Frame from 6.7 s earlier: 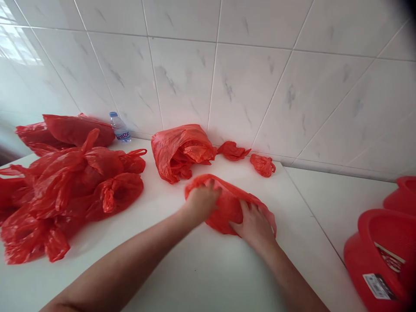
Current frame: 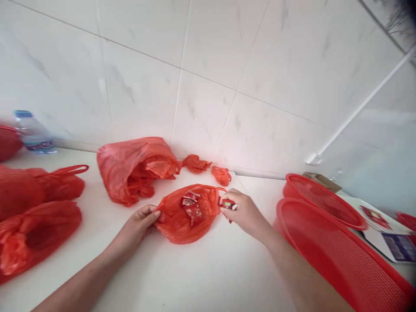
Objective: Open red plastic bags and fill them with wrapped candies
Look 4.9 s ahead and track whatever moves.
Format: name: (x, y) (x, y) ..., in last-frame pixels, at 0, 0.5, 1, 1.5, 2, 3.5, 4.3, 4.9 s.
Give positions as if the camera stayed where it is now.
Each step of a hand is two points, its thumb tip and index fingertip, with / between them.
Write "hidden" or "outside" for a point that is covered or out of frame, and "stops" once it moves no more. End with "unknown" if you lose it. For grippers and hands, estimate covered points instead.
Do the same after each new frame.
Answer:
red plastic bag: (188, 214) (188, 216) (188, 217) (185, 218) (188, 213) (204, 232) (203, 226) (202, 220)
handful of red wrapped candies: (228, 205) (186, 202) hidden hidden hidden hidden hidden hidden
left hand: (161, 212)/(158, 217) (159, 208)/(156, 216) (157, 208)/(159, 217) (175, 231)/(160, 194) (157, 205)/(159, 210) (193, 201)/(197, 205) (192, 202)/(195, 208) (189, 229)/(180, 189)
right hand: (222, 208)/(221, 210) (220, 196)/(229, 186) (219, 191)/(216, 204) (176, 216)/(186, 221) (220, 185)/(219, 181) (213, 189)/(204, 197) (209, 193)/(201, 190) (215, 211)/(211, 188)

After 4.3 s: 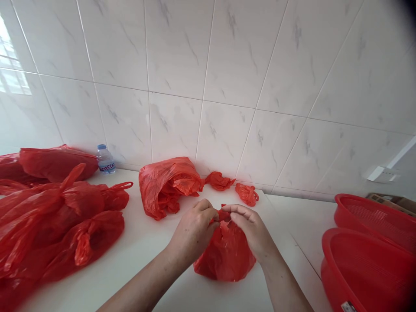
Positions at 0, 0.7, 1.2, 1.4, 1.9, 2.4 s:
red plastic bag: (224, 250) (224, 243) (213, 252) (217, 252) (225, 246) (225, 249)
left hand: (213, 221)/(216, 228) (210, 251)/(202, 206) unknown
right hand: (230, 214)/(222, 210) (237, 235)/(234, 208) (218, 240)/(214, 234) (223, 242)/(217, 224) (252, 212)/(247, 217) (240, 217)/(237, 225)

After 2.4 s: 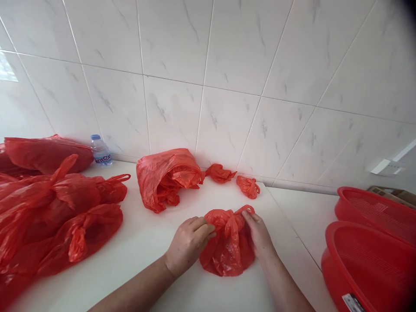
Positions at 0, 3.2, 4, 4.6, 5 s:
red plastic bag: (248, 186) (248, 185) (197, 228) (210, 225) (209, 216)
right hand: (242, 210)/(239, 218) (243, 198)/(248, 188) (202, 257)/(198, 257) (238, 212)/(235, 216) (259, 203)/(263, 197)

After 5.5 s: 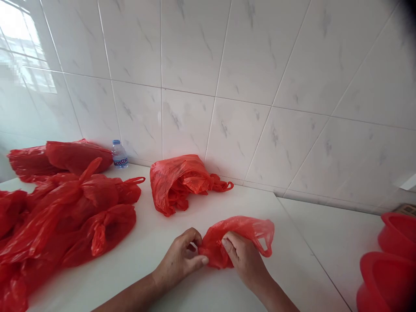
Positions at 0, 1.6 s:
red plastic bag: (234, 239) (231, 262)
left hand: (204, 254)/(201, 251) (219, 274)/(226, 277)

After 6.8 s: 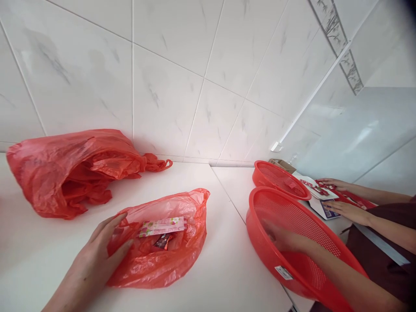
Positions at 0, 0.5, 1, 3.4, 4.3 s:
red plastic bag: (161, 241) (162, 241) (166, 240) (165, 238) (161, 230)
left hand: (130, 234)/(127, 213) (131, 235)/(128, 214) (127, 238)/(129, 214) (129, 239)/(129, 213) (102, 210)/(106, 213)

